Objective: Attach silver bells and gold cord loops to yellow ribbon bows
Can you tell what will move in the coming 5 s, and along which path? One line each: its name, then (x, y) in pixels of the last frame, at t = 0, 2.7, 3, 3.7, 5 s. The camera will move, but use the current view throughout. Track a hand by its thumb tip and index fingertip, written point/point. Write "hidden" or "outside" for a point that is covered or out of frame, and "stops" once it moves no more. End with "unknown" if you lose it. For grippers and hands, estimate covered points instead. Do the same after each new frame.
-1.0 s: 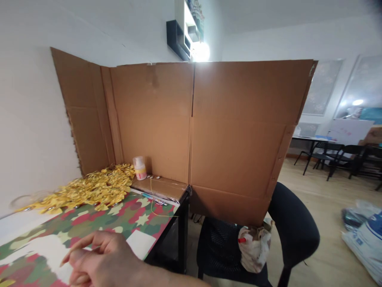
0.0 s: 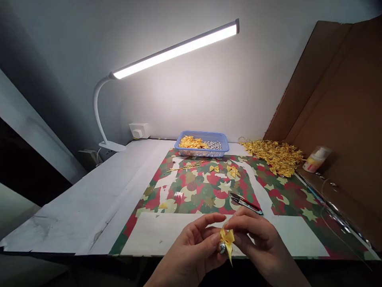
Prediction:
yellow ribbon bow with silver bell: (226, 241) (208, 220) stops
thin gold cord: hidden hidden (200, 160) (217, 218) (203, 260)
left hand: (225, 231)/(226, 217) (195, 158)/(192, 154) (205, 157)/(205, 157) (207, 246)/(213, 262) (207, 262)/(204, 284)

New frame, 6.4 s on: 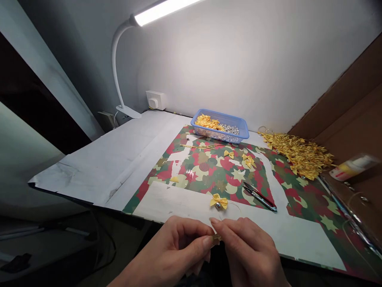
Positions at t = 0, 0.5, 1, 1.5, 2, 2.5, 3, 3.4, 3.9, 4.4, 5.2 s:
yellow ribbon bow with silver bell: (219, 203) (219, 203) (219, 203) (219, 203) (219, 203) (219, 203) (220, 204) (226, 205) (229, 205) (231, 204) (230, 208)
thin gold cord: (217, 238) (220, 239) (219, 242) (219, 241) (218, 237) (228, 225) (231, 220) (226, 216) (227, 218) (228, 218) (230, 221)
left hand: (223, 235)/(209, 265) (227, 239)/(222, 256) (223, 239)/(221, 254) (218, 236)/(221, 249) (219, 227)/(215, 246) (216, 202)/(221, 206) (213, 194)/(217, 201) (220, 200)/(221, 204) (223, 205)/(231, 210) (227, 206)/(229, 215) (226, 208)/(229, 218)
right hand: (229, 237)/(216, 219) (226, 241)/(216, 231) (232, 238)/(222, 244) (227, 233)/(228, 250) (225, 232)/(218, 232) (237, 220)/(236, 232) (239, 214)/(238, 226) (233, 210)/(229, 219) (235, 209)/(227, 214) (236, 212)/(229, 220) (237, 212)/(232, 221)

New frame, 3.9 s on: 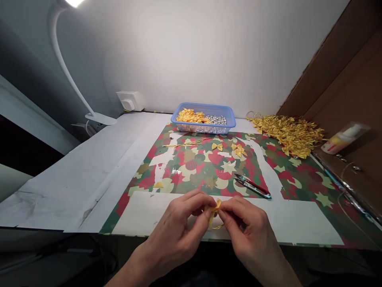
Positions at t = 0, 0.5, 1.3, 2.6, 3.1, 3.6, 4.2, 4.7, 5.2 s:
yellow ribbon bow with silver bell: (216, 207) (218, 207) (216, 212) (205, 212) (202, 227) (201, 222) stops
thin gold cord: (215, 222) (215, 224) (217, 227) (197, 232) (197, 247) (197, 241) stops
left hand: (209, 209)/(218, 214) (213, 210)/(215, 220) (212, 213)/(215, 224) (205, 210)/(196, 203) (200, 230)/(190, 219) (201, 224)/(192, 216) (200, 224)/(191, 217) (201, 223)/(192, 218) (202, 225)/(194, 218)
right hand: (223, 211)/(215, 218) (225, 214)/(218, 224) (224, 215)/(219, 226) unknown

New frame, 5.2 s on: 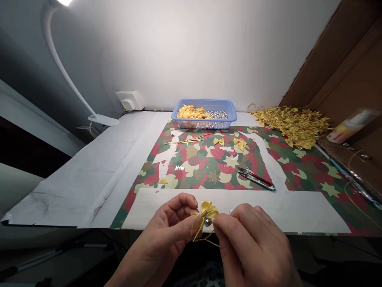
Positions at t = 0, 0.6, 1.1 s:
yellow ribbon bow with silver bell: (207, 214) (205, 219) (205, 224)
thin gold cord: (202, 234) (200, 237) (200, 244)
left hand: (205, 216)/(198, 211) (204, 221)/(197, 215) (204, 228)/(198, 218)

